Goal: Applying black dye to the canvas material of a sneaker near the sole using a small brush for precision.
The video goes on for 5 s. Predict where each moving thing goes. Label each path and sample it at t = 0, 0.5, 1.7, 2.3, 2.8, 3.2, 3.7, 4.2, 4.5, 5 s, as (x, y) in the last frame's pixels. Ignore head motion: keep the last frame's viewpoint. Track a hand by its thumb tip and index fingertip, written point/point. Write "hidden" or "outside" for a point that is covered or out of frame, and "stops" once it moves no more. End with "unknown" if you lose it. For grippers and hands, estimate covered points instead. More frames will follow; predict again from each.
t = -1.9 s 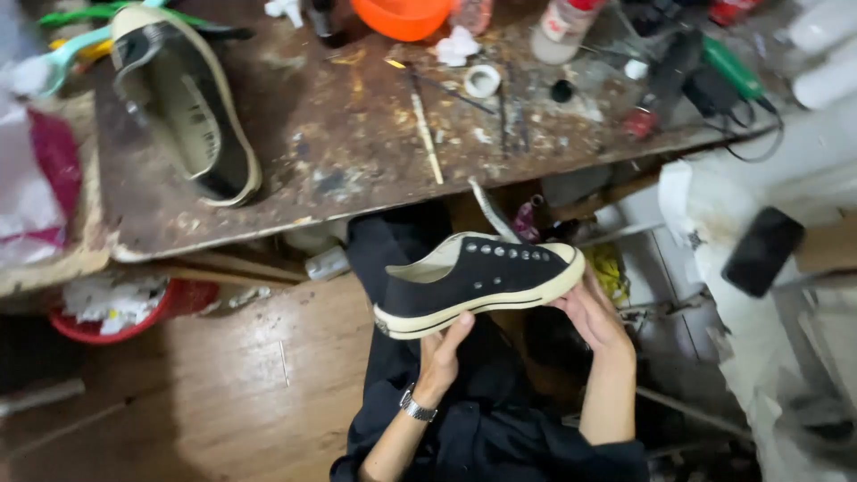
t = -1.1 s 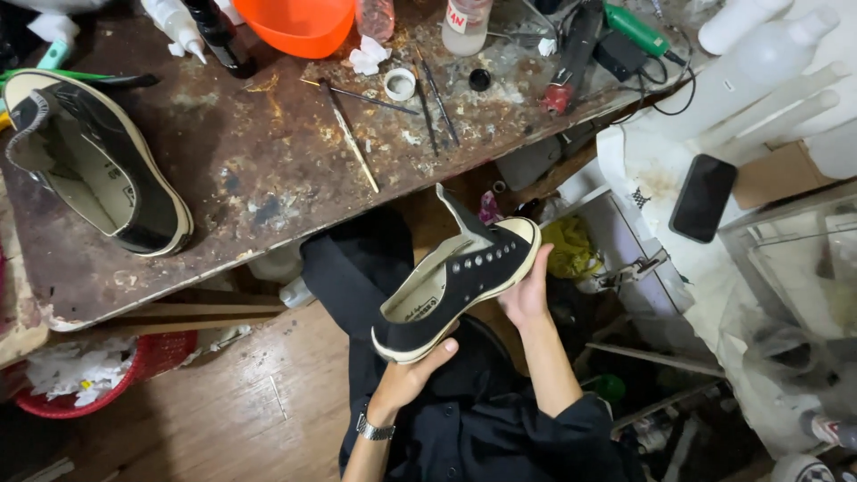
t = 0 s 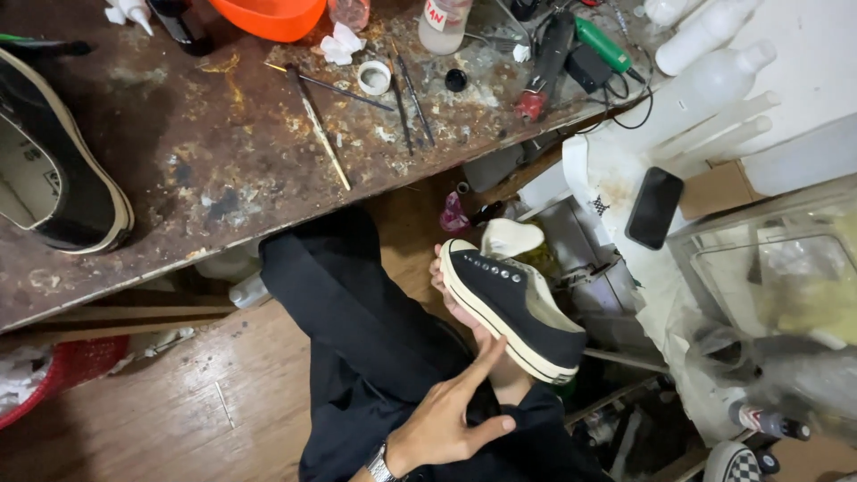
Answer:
black canvas sneaker with cream sole: (512, 305) (532, 314) (526, 302) (458, 259) (389, 247) (374, 264) (315, 281) (311, 279) (327, 278) (339, 284)
left hand: (514, 420)/(503, 333) (518, 431)/(525, 356) (502, 409)/(497, 330) (384, 298)/(369, 250) (196, 300)/(270, 247) (131, 404)/(247, 369) (248, 349)/(251, 393) (160, 361)/(273, 341) (219, 353)/(293, 356) (271, 335)/(322, 314)
right hand: (478, 251)/(449, 240) (473, 261)/(447, 245) (486, 261)/(466, 241) (562, 269)/(526, 231) (504, 263)/(492, 194) (452, 222)/(415, 161) (386, 254)/(355, 202) (396, 256)/(357, 202) (393, 249)/(363, 200) (402, 261)/(373, 204)

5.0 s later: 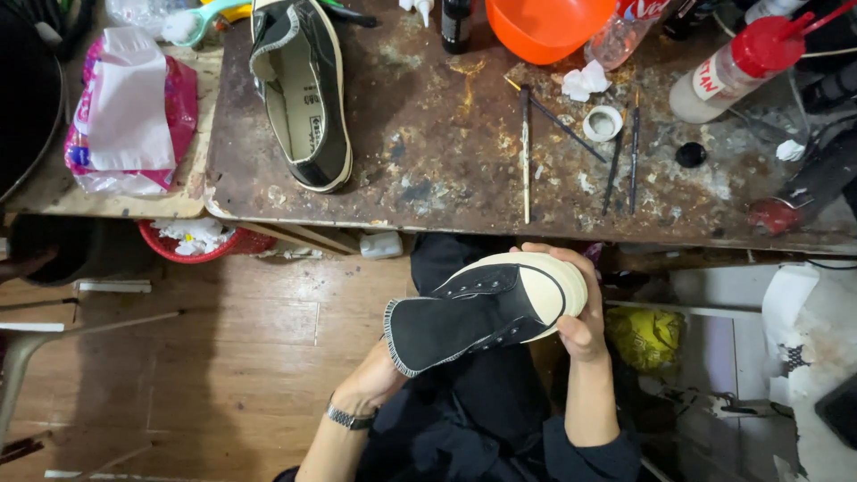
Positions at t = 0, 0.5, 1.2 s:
left hand: (409, 321)/(452, 321) (423, 343)/(464, 319) (355, 299)/(463, 292)
right hand: (560, 323)/(554, 252) (574, 335)/(551, 266) (430, 458)/(437, 357)

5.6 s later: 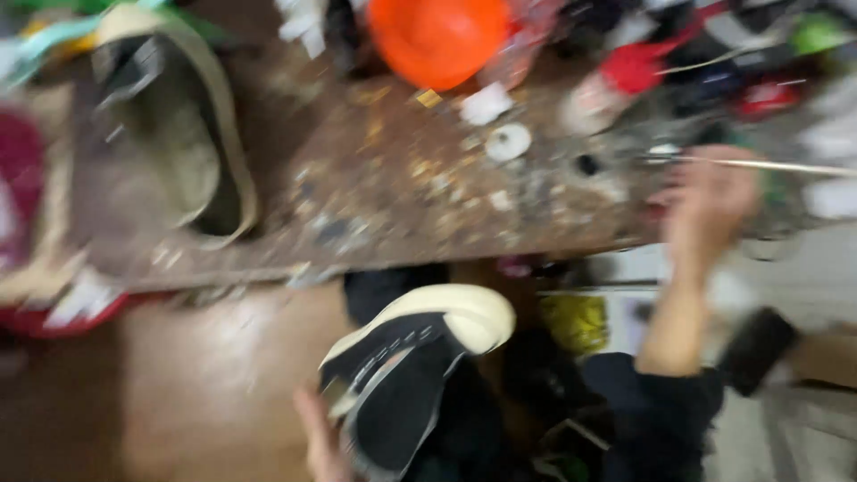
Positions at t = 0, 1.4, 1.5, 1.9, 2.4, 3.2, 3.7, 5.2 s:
black canvas sneaker with cream sole: (412, 368) (396, 381) (393, 379) (388, 380) (386, 379) (391, 383) (390, 384) (382, 382)
paintbrush with long pale wooden handle: (753, 165) (489, 442) (481, 437) (471, 450) (474, 455) (482, 459) (480, 462) (469, 469)
left hand: (305, 395)/(374, 355) (273, 415)/(385, 365) (271, 412)/(382, 364) (272, 410)/(377, 366) (273, 410)/(380, 364) (277, 425)/(385, 366) (275, 426)/(382, 368) (268, 408)/(371, 361)
right hand: (708, 156)/(702, 158) (434, 446)/(431, 444) (427, 445)/(427, 446) (413, 458)/(412, 457) (408, 459)/(406, 466) (416, 468)/(418, 451) (414, 474)/(416, 462) outside/(397, 481)

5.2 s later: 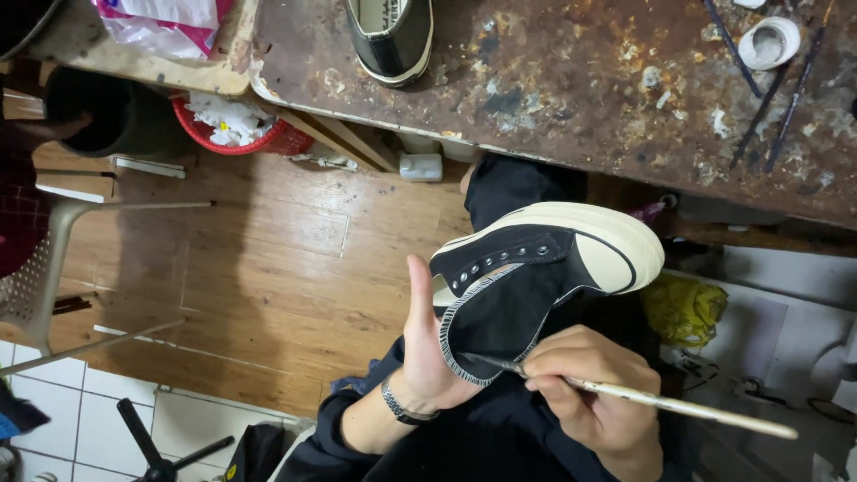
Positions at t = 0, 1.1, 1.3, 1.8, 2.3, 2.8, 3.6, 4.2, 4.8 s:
paintbrush with long pale wooden handle: (627, 394) (640, 379) (648, 383) (636, 413) (669, 392) (668, 398) (614, 432) (569, 420) (606, 433)
left hand: (412, 257)/(526, 250) (419, 259)/(531, 248) (428, 261)/(536, 250) (421, 263)/(527, 248) (424, 273)/(528, 257) (421, 274)/(528, 261) (407, 269)/(513, 249) (414, 271)/(522, 250) (413, 266)/(524, 255)
right hand: (539, 375)/(529, 373) (551, 362)/(539, 358) (556, 357)/(539, 346) (549, 381)/(534, 367) (581, 361)/(557, 359) (579, 376)/(554, 369) (557, 401)/(539, 392) (537, 412)/(521, 384) (544, 404)/(528, 392)

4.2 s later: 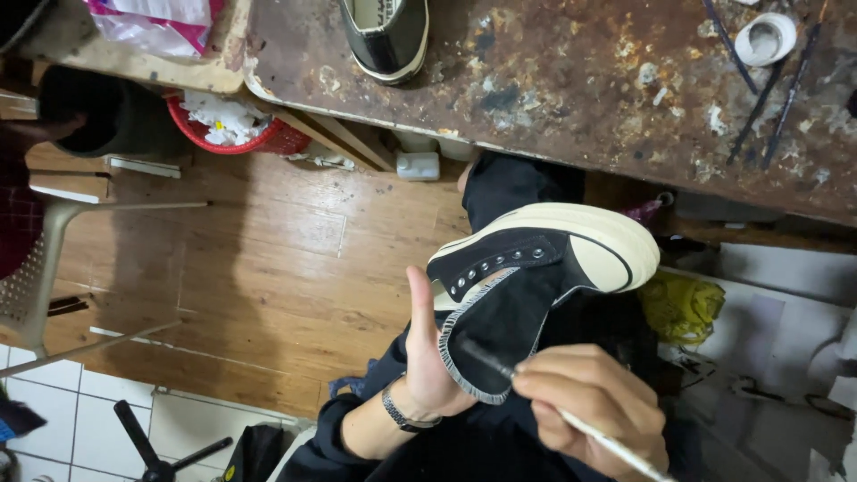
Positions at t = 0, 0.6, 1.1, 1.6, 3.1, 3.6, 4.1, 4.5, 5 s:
paintbrush with long pale wooden handle: (569, 418) (606, 430) (599, 434) (662, 407) outside outside outside (728, 369) (604, 440)
right hand: (537, 411)/(520, 382) (543, 402)/(527, 390) (534, 410)/(522, 395) (565, 375)/(551, 360) outside outside outside (673, 338)/(650, 346) (565, 405)/(558, 394)

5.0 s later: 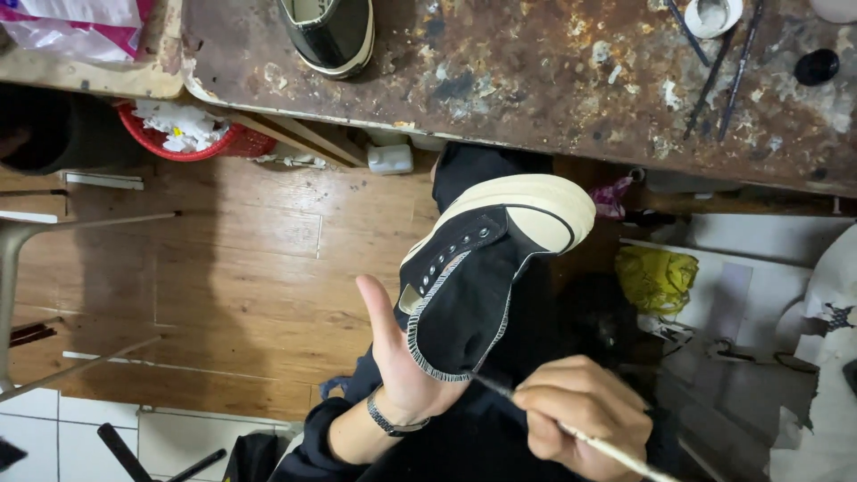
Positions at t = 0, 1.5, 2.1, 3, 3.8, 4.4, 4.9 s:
paintbrush with long pale wooden handle: (573, 431) (638, 399) (619, 401) (574, 359) (600, 360) (620, 386) (572, 423)
left hand: (360, 280)/(461, 233) (359, 284)/(460, 236) (364, 278)/(465, 236) (371, 272)/(487, 246) (360, 271)/(468, 236) stops
right hand: (533, 399)/(527, 388) (540, 368)/(530, 359) (525, 383)/(511, 374) (499, 367)/(495, 365) (509, 349)/(501, 347) (523, 379)/(507, 363) (507, 391)/(501, 376)

